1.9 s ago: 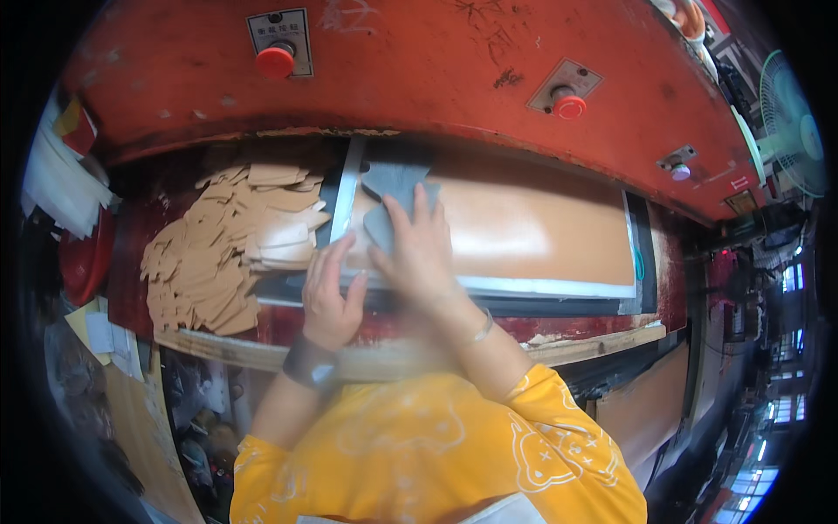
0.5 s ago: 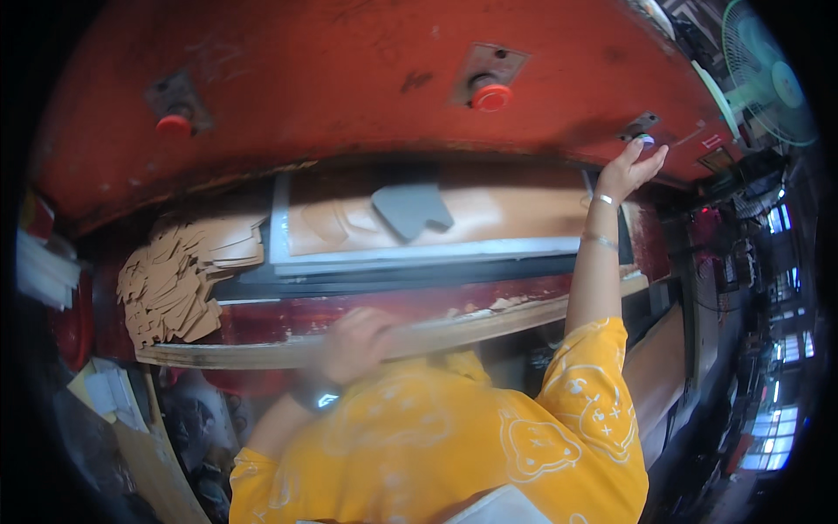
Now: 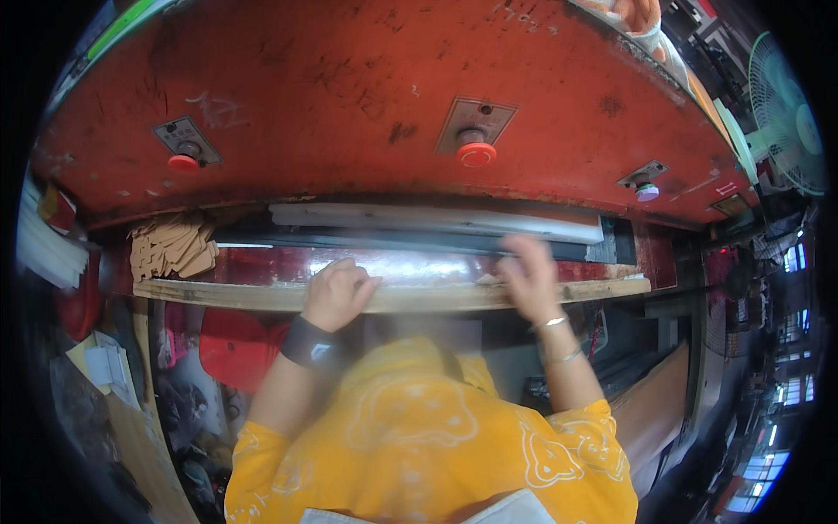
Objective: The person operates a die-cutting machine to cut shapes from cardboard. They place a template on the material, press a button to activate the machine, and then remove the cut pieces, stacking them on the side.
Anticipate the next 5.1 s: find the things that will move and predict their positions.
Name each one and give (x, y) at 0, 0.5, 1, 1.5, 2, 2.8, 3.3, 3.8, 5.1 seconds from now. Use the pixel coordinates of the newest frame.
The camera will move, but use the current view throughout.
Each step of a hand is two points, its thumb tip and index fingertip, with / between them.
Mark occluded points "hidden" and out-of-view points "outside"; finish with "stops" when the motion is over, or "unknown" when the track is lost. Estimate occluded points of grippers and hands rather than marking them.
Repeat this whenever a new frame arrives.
grey metal cutting die: (407, 181) (404, 179) (400, 176) (462, 150) (470, 165) hidden hidden (459, 175) (515, 198)
red sliding press table with wooden front rail: (399, 272) (404, 274) (404, 266) (406, 263) (406, 263) (426, 270) (436, 273) (437, 266) (454, 270)
left hand: (374, 280)/(362, 283) (373, 276)/(361, 281) (379, 263)/(370, 266) (350, 199)/(355, 170) (355, 204)/(359, 182) (429, 285)/(414, 289) (424, 283)/(407, 289) (429, 283)/(423, 283) (448, 294)/(456, 283)
right hand: (506, 263)/(506, 243) (463, 307)/(461, 280) (381, 205)/(406, 146) (468, 194)/(471, 160) (471, 215)/(476, 175) (510, 280)/(512, 254) (485, 313)/(486, 286) (456, 202)/(473, 160) (629, 129)/(666, 136)

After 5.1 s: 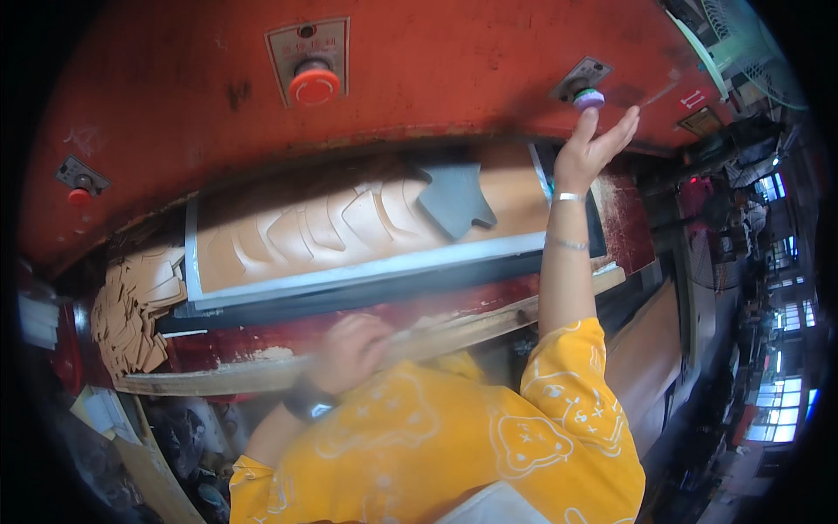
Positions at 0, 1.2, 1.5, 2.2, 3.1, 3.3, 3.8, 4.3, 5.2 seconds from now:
grey metal cutting die: (453, 198) (453, 198) (436, 186) (496, 165) hidden hidden (510, 203) (520, 241) (617, 315)
large tan cardboard sheet: (367, 220) (367, 220) (367, 220) (367, 220) (367, 220) (367, 220) (367, 220) (367, 220) (391, 293)
red sliding press table with wooden front rail: (380, 321) (394, 318) (401, 314) (402, 311) (415, 293) (415, 286) (413, 275) (430, 404) (430, 404)
left hand: (381, 342)/(387, 329) (374, 330)/(357, 341) (376, 329)/(369, 332) (327, 266)/(326, 234) (375, 324)/(373, 323) (370, 323)/(359, 325) (362, 319)/(345, 328) (298, 396)/(295, 386) (209, 364)/(197, 353)
right hand: (585, 104)/(637, 106) (462, 337)/(458, 313) (423, 229)/(442, 180) (493, 218)/(498, 186) (539, 240)/(577, 204) (470, 322)/(472, 301) (469, 328)/(477, 304) (495, 305)/(521, 266) (563, 315)/(570, 295)

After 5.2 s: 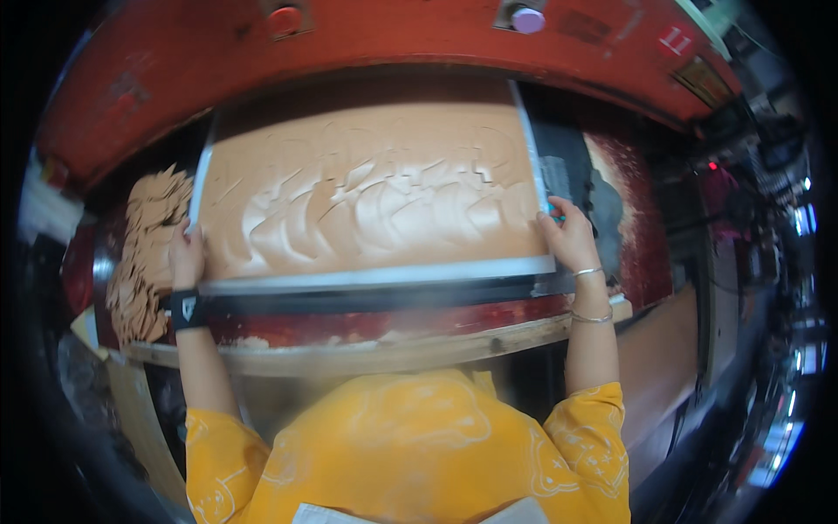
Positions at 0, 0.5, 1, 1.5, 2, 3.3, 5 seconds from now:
large tan cardboard sheet: (371, 190) (403, 220) (422, 201) (408, 214) (403, 207) (381, 211) (381, 211)
bunch of tan cut-out pieces: hidden hidden (522, 248) (468, 140) (453, 132) (477, 267) (407, 274)
left hand: (195, 230)/(189, 224) (176, 284)/(163, 266) (498, 275)/(538, 249) (439, 106)/(457, 100) (426, 104)/(443, 98) (448, 293)/(469, 269) (369, 299)/(404, 285)
right hand: (539, 215)/(552, 202) (574, 283)/(566, 265) (551, 279)/(535, 265) (576, 272)/(583, 270) (522, 195)/(523, 192) (496, 299)/(476, 281) (436, 333)/(415, 311)

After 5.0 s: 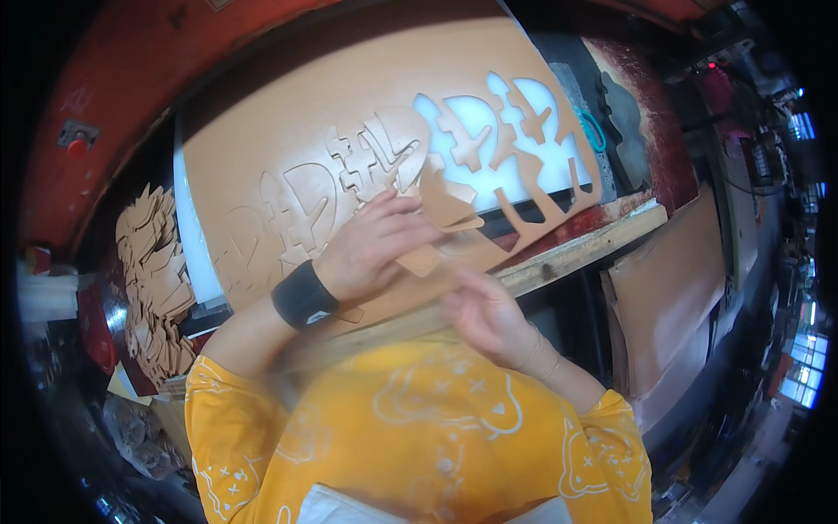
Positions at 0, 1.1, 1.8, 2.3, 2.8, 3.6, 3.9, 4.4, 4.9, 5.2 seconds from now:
large tan cardboard sheet: (373, 157) (373, 157) (358, 173) (305, 181) (305, 181) (305, 181) (307, 175) (300, 190) (327, 171) (322, 159)
bunch of tan cut-out pieces: (435, 216) (335, 99) (366, 185) (392, 254) (387, 264) (254, 136) (206, 94) (341, 283) (218, 140) (127, 115)
left hand: (398, 255)/(434, 230) (270, 86)/(307, 66) unknown
right hand: (482, 274)/(454, 255) (357, 125)/(383, 113) (414, 190)/(428, 184) (401, 281)/(399, 280) (385, 305)/(363, 277) (264, 200)/(275, 146) (335, 306)/(319, 248) (327, 329)/(320, 313) (339, 333)/(349, 320) (337, 333)/(338, 302)

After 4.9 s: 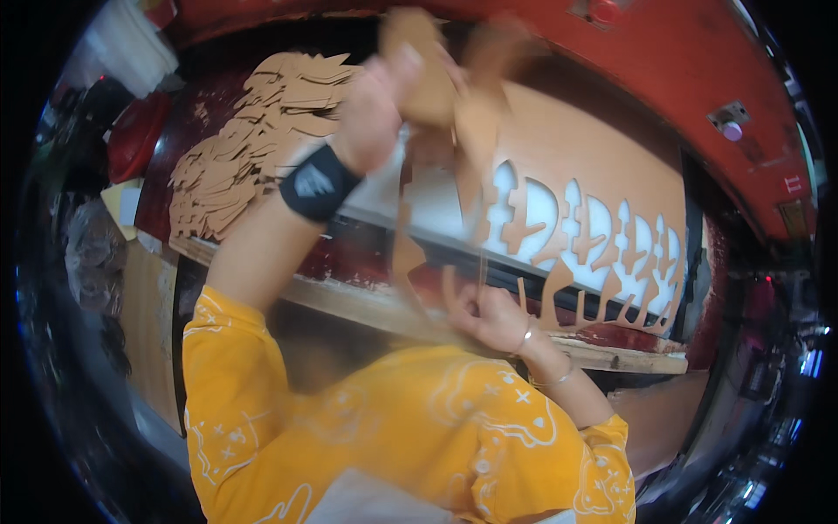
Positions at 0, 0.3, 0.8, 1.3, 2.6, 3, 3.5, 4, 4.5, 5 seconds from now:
grey metal cutting die: (700, 275) (700, 275) (700, 275) (700, 275) (700, 275) (700, 275) (715, 260) (709, 250) (560, 74) (420, 41)
large tan cardboard sheet: (550, 196) (547, 184) (573, 187) (573, 187) (536, 170) (516, 182) (493, 161) (492, 171) (541, 203) (541, 203)
bunch of tan cut-out pieces: (445, 85) outside (417, 104) (317, 123) (317, 36) stops
left hand: (414, 61)/(446, 68) outside (362, 48)/(405, 69) (254, 95)/(277, 83) (355, 178)/(353, 158) (285, 200)/(280, 162) (314, 129)/(316, 109) (333, 132)/(340, 114) (367, 128)/(378, 109) (374, 139)/(375, 117)
right hand: (450, 321)/(457, 314) (453, 320)/(462, 294) (439, 96)/(449, 32) (428, 95)/(431, 78) (673, 267)/(678, 266) (669, 341)/(666, 336) (689, 281)/(713, 266) (687, 276)/(704, 250) (556, 151)/(567, 92) (398, 106)/(417, 64)

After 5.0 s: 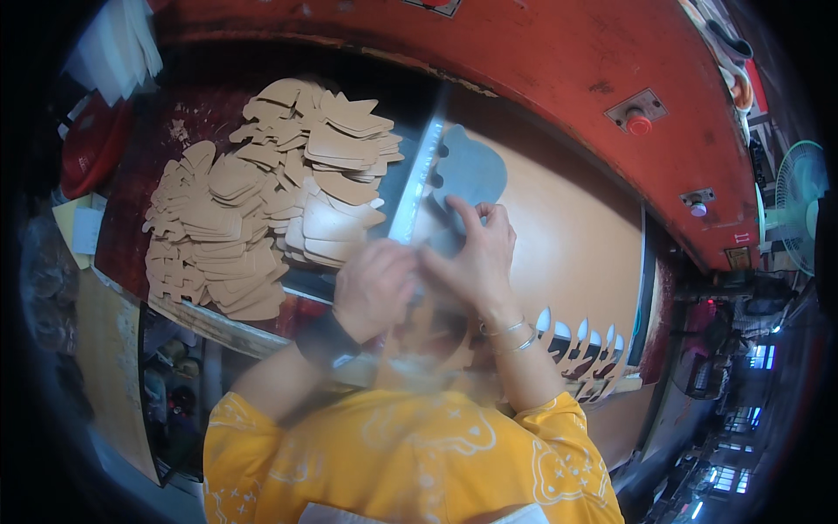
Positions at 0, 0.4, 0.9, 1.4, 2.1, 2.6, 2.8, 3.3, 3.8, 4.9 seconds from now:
grey metal cutting die: (465, 186) (466, 188) (458, 241) hidden hidden (465, 233) (473, 206) (531, 218) (529, 244) hidden
red sliding press table with wooden front rail: (412, 347) (412, 347) (422, 326) (436, 304) (441, 319) (451, 346) (451, 346) (451, 346) (465, 346) (480, 328)
left hand: (410, 280)/(413, 261) (410, 279)/(413, 260) (436, 361)/(436, 352) (429, 340)/(422, 336) (433, 343)/(417, 341) (437, 300)/(431, 265) (439, 276)/(418, 218) (435, 275)/(427, 226) (450, 320)/(449, 294) (453, 321)/(435, 320)
right hand: (433, 248)/(454, 204) (437, 259)/(455, 207) (666, 267)/(693, 271) (693, 339)/(703, 336) (502, 388)/(521, 360) (427, 271)/(465, 215) (445, 270)/(469, 219) (498, 278)/(515, 248) (614, 254)/(645, 242) (530, 368)/(534, 355)

